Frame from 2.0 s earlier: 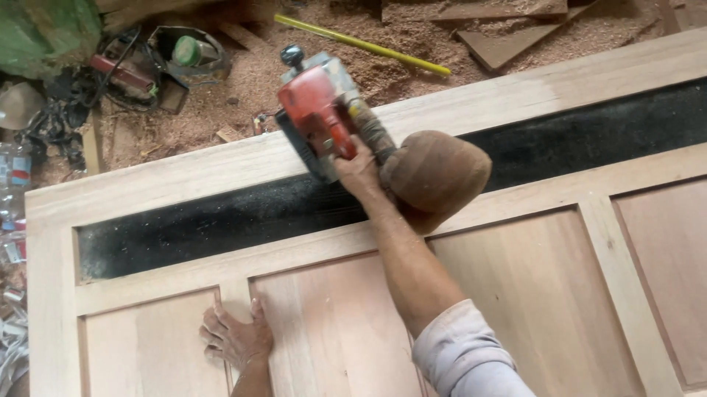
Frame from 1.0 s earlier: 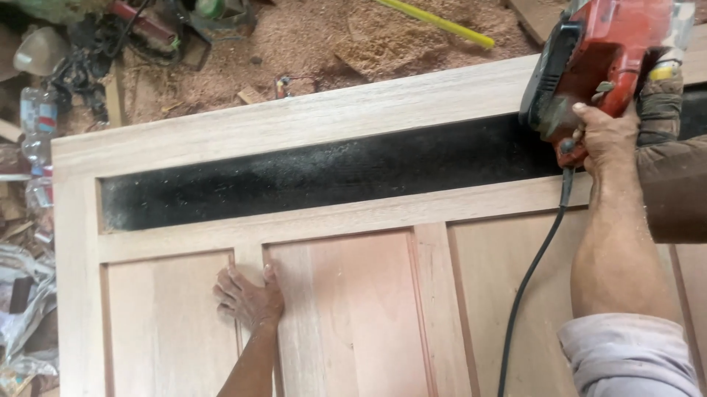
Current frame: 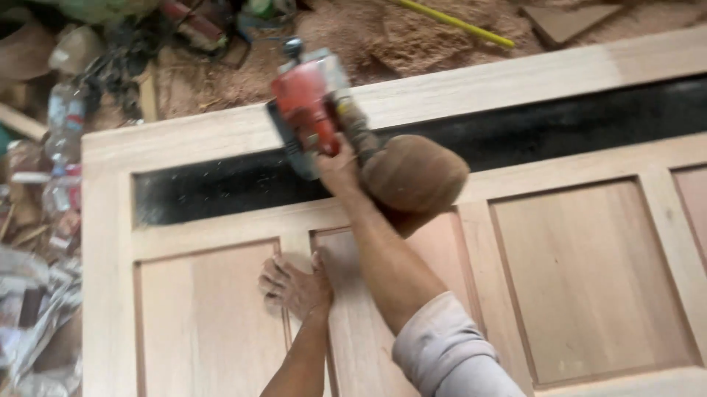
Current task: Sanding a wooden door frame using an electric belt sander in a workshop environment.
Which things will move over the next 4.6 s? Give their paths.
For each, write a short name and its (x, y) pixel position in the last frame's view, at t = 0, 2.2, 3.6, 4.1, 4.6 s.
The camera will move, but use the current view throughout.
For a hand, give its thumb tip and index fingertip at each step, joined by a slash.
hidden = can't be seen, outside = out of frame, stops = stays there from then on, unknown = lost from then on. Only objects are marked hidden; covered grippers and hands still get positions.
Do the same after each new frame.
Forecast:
red electric belt sander with dust bag: (315, 108) (467, 105) (83, 167) (266, 129) (496, 87)
left hand: (316, 256)/(273, 260) (314, 259)/(270, 262) (118, 336)/(94, 348) (118, 345)/(75, 358) unknown
right hand: (316, 156)/(327, 142) (477, 103)/(490, 96) (106, 202)/(117, 193) (274, 166)/(284, 149) (492, 125)/(501, 111)

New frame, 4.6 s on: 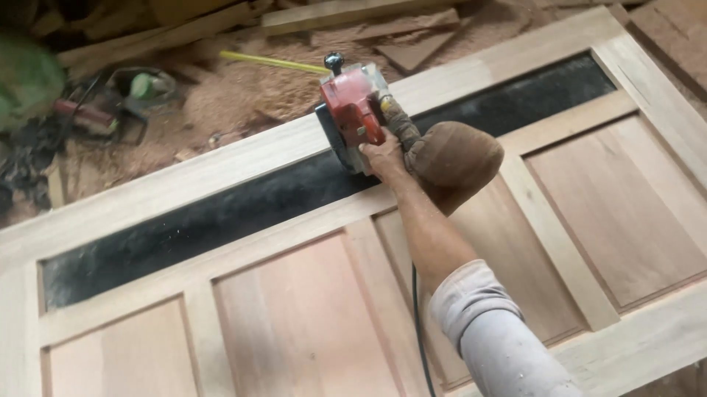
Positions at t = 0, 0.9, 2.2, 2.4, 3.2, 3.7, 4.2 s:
red electric belt sander with dust bag: (357, 111) (612, 11) (433, 81) (450, 65) (643, 1) outside (556, 28)
right hand: (363, 144)/(370, 131) (599, 43)/(610, 38) (438, 112)/(440, 106) (457, 104)/(458, 97) (624, 33)/(634, 28) (648, 27)/(656, 25) (548, 64)/(552, 62)

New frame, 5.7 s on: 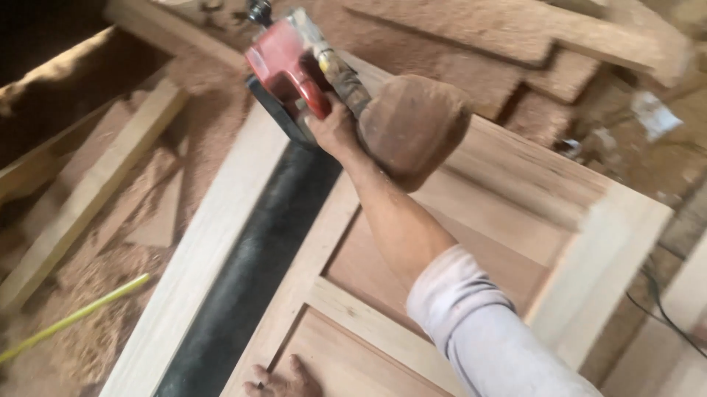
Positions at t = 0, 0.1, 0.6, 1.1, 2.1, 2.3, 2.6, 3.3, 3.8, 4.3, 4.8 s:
red electric belt sander with dust bag: (293, 68) (319, 55) (490, 119) (596, 207) (331, 85) (348, 101) (441, 135) (590, 204) (440, 130) (302, 66) (406, 103)
left hand: (296, 352)/(264, 362) (300, 353)/(291, 355) (295, 356)/(252, 366) (280, 345)/(252, 367) (269, 312)/(247, 350) (270, 313)/(248, 352) (273, 315)/(249, 354) (274, 320)/(250, 358) (275, 314)/(250, 350) stops
right hand: (305, 113)/(314, 103) (327, 104)/(337, 92) (480, 173)/(500, 150) (577, 255)/(585, 247) (343, 136)/(357, 121) (357, 152)/(371, 133) (438, 191)/(453, 173) (566, 252)/(579, 249) (432, 181)/(450, 168) (314, 118)/(326, 105) (408, 160)/(425, 143)

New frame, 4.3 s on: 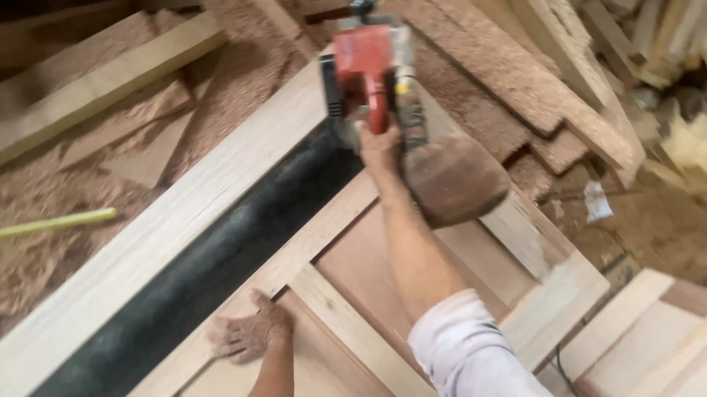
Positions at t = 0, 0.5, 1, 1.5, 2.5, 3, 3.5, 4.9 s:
red electric belt sander with dust bag: (369, 72) (451, 141) (569, 277) (565, 252) (407, 74) (522, 180) (592, 269) (444, 92)
right hand: (361, 122)/(374, 115) (435, 191)/(452, 181) (537, 309)/(546, 308) (534, 284)/(544, 286) (394, 122)/(410, 111) (494, 223)/(505, 221) (554, 298)/(568, 299) (428, 139)/(442, 131)

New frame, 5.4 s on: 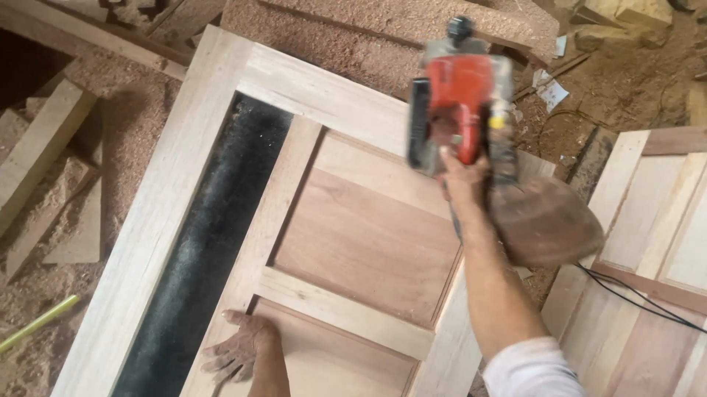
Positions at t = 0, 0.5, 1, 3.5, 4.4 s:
red electric belt sander with dust bag: (458, 101) (519, 160) (407, 113) (483, 145) (228, 37)
right hand: (442, 148)/(455, 143) (494, 197)/(508, 195) (401, 160)/(413, 152) (471, 186)/(481, 189) (239, 80)/(250, 65)

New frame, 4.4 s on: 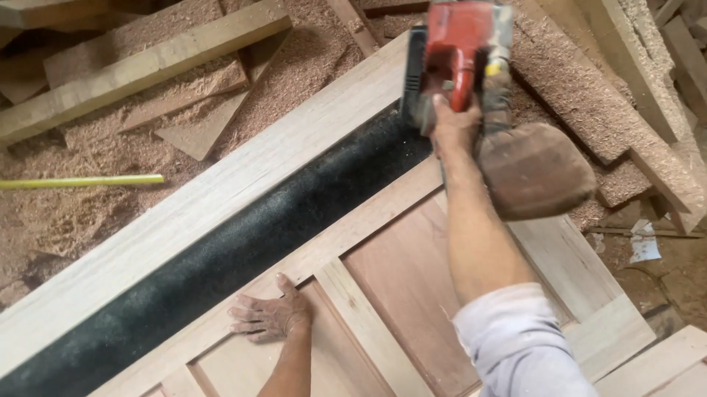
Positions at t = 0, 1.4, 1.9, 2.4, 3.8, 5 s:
red electric belt sander with dust bag: (457, 55) (661, 343) (607, 281) (497, 136) (614, 309) (526, 196)
right hand: (438, 96)/(454, 87) (611, 362)/(606, 365) (564, 312)/(577, 314) (472, 175)/(486, 169) (573, 342)/(588, 341) (495, 237)/(517, 233)

